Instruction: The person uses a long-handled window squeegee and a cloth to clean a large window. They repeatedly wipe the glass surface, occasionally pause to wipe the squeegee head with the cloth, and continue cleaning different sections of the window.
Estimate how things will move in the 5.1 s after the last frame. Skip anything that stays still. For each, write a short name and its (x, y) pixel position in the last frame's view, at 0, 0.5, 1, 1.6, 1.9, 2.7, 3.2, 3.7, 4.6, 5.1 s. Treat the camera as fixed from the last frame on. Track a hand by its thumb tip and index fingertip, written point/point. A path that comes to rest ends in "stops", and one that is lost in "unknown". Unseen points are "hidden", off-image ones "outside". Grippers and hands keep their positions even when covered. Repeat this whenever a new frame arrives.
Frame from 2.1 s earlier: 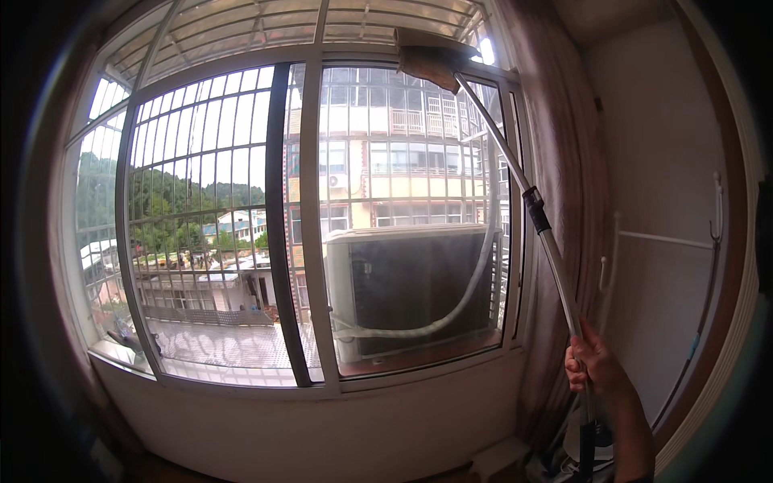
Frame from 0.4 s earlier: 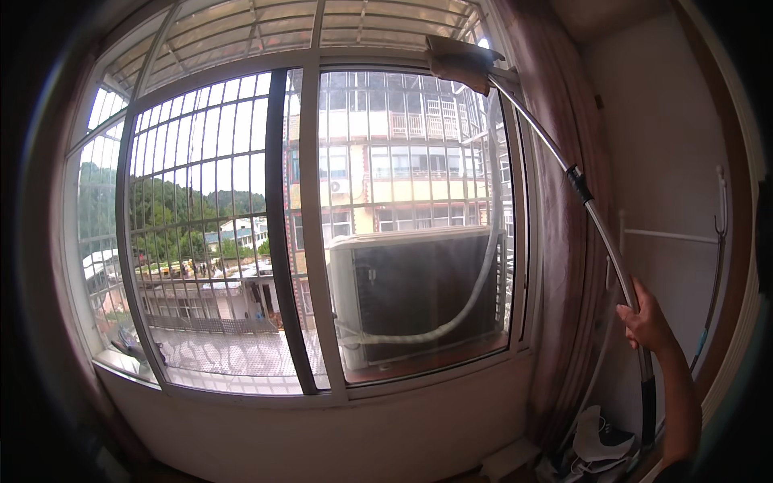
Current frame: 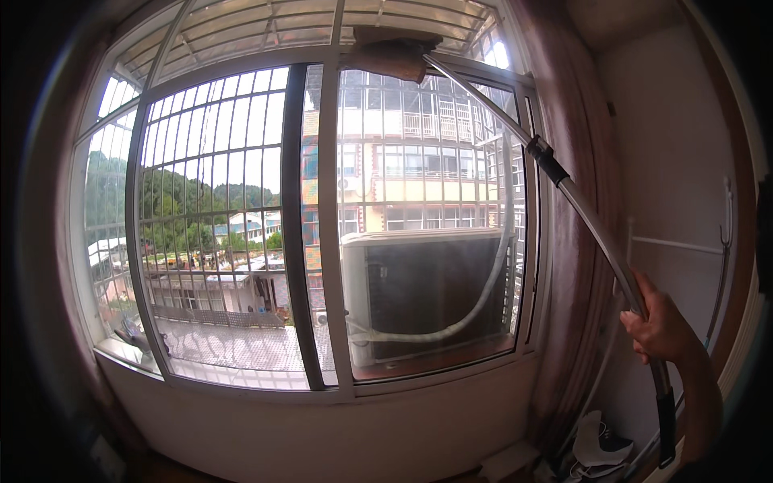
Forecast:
long-handled window squeegee: (547, 161) (528, 151) (574, 174) (621, 189) (614, 193) (589, 206) (513, 245) (380, 260) (285, 256) (275, 229)
gray-brown cleaning cloth: (391, 54) (365, 55) (408, 56) (501, 72) (500, 71) (494, 68) (409, 48) (280, 44) (221, 79) (198, 82)
right hand: (627, 315)/(629, 268) (620, 290)/(618, 248) (639, 284)/(637, 254) (664, 274)/(663, 253) unknown

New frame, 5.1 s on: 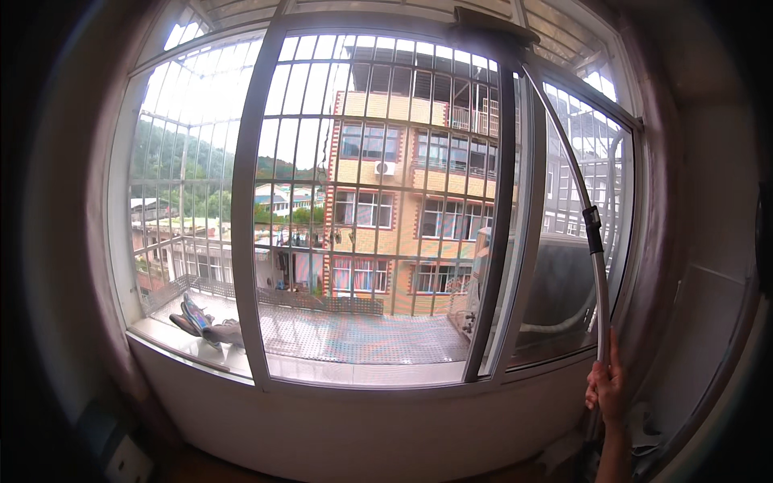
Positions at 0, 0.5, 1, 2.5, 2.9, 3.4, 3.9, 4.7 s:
long-handled window squeegee: (593, 229) (575, 230) (449, 233) (468, 250) (399, 255) (322, 282) (295, 267) (469, 277)
gray-brown cleaning cloth: (490, 36) (476, 29) (351, 19) (433, 20) (406, 16) (326, 24) (283, 24) (462, 36)
left hand: outside outside outside (471, 305)/(447, 264) (401, 315)/(378, 263) (324, 336)/(300, 290) (305, 321)/(282, 282) (473, 330)/(455, 293)
right hand: (597, 362)/(610, 331) (572, 399)/(596, 349) (459, 412)/(484, 360) (427, 423)/(458, 385) (351, 423)/(383, 387) (299, 443)/(325, 409) (297, 433)/(322, 401) (438, 437)/(461, 401)

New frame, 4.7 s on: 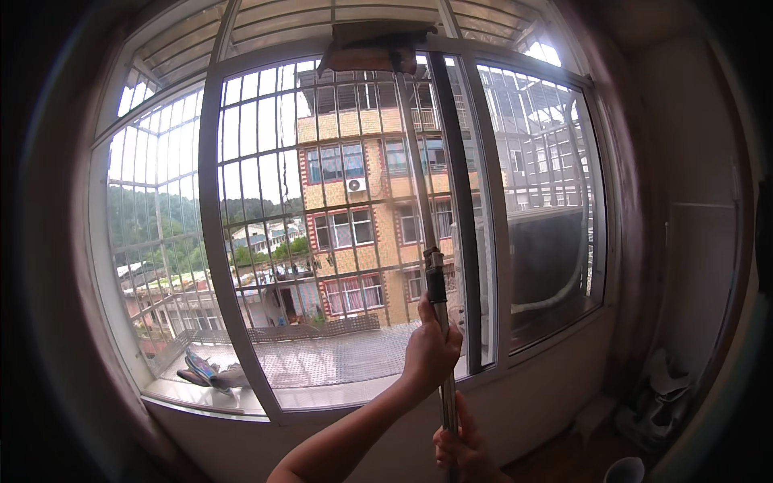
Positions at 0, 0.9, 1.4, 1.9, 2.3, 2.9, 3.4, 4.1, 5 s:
long-handled window squeegee: (435, 277) (461, 239) (405, 255) (488, 243) (518, 253) (558, 236) (547, 228) (487, 240) (287, 232)
gray-brown cleaning cloth: (374, 48) (450, 38) (365, 36) (443, 40) (463, 49) (520, 63) (507, 49) (416, 31) (229, 51)
left hand: (450, 326)/(425, 295) (471, 286)/(443, 251) (428, 301)/(397, 268) (502, 288)/(471, 261) (528, 298)/(499, 271) (562, 282)/(537, 249) (552, 273)/(531, 240) (506, 288)/(474, 258) (312, 286)/(290, 252)
right hand: (442, 434)/(458, 396) (458, 398)/(467, 360) (435, 421)/(439, 376) (497, 394)/(501, 358) (522, 400)/(530, 364) (546, 382)/(558, 350) (534, 378)/(551, 342) (496, 405)/(516, 363) (293, 424)/(329, 379)

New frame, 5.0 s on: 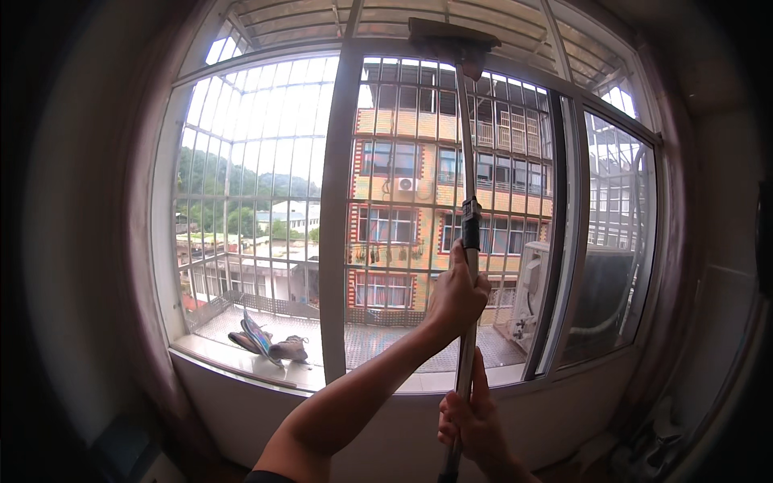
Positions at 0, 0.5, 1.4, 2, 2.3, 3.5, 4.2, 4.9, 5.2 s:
long-handled window squeegee: (471, 226) (390, 230) (334, 255) (241, 243) (238, 226) (210, 159) (143, 151) (108, 176) (115, 176)
gray-brown cleaning cloth: (451, 45) (363, 44) (326, 39) (227, 73) (225, 74) (181, 96) (128, 130) (89, 156) (94, 149)
left hand: (482, 276)/(455, 243) (403, 282)/(377, 243) (333, 308)/(315, 267) (240, 285)/(234, 253) (242, 271)/(236, 241) (213, 166)/(237, 158) (149, 145)/(167, 142) (124, 171)/(132, 173) (136, 174)/(141, 175)
right hand: (448, 399)/(474, 359) (366, 406)/(401, 366) (313, 415)/(335, 386) (219, 380)/(244, 351) (213, 370)/(242, 342) (147, 431)/(180, 416) (83, 363)/(96, 317) (96, 309)/(121, 270) (100, 301)/(125, 273)

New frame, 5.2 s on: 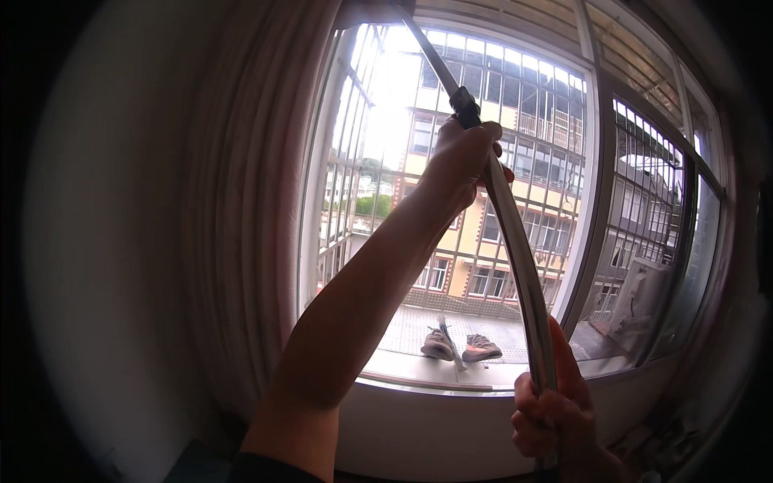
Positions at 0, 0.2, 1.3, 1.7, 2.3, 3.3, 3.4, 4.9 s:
long-handled window squeegee: (466, 109) (464, 113) (342, 142) (411, 157) (503, 178) (625, 220) (626, 221) (568, 381)
gray-brown cleaning cloth: (371, 12) (392, 7) (412, 12) (472, 23) (550, 43) (657, 110) (659, 111) (608, 91)
left hand: (497, 129)/(491, 132) (490, 135)/(485, 136) (348, 169)/(349, 158) (409, 187)/(405, 172) (498, 206)/(489, 186) (613, 236)/(600, 209) (615, 237)/(602, 210) (625, 317)/(610, 312)
right hand: (545, 400)/(546, 322) (501, 407)/(524, 331) (282, 421)/(264, 383) (338, 445)/(321, 404) (445, 452)/(417, 415) (585, 417)/(568, 399) (589, 416)/(571, 398) outside/(515, 480)

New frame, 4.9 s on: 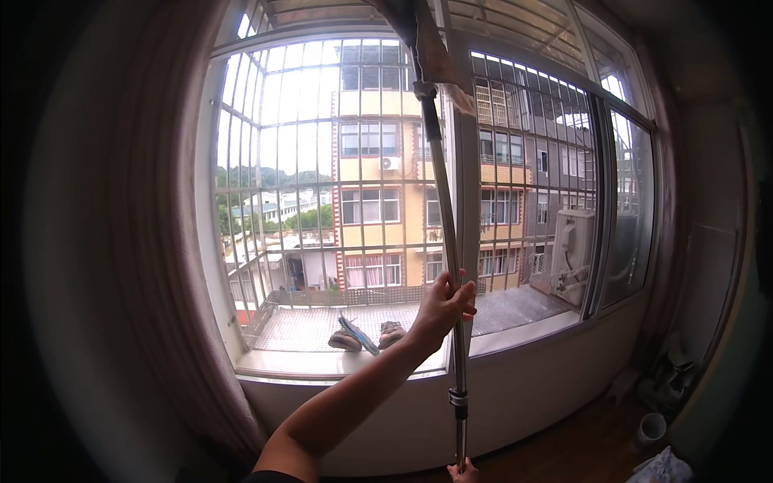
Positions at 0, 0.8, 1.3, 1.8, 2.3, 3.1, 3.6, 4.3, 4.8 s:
long-handled window squeegee: (460, 356) (484, 432) (485, 479) outside outside outside outside outside outside
gray-brown cleaning cloth: (435, 51) (361, 306) (381, 395) (372, 438) (380, 455) (365, 457) (347, 456) outside outside
left hand: (475, 285)/(468, 280) (482, 427)/(487, 428) (493, 477)/(499, 480) (404, 466)/(401, 460) (357, 461)/(353, 460) (332, 436)/(334, 440) (360, 450)/(364, 452) outside outside
right hand: (451, 464)/(458, 460) outside outside outside outside outside outside outside outside

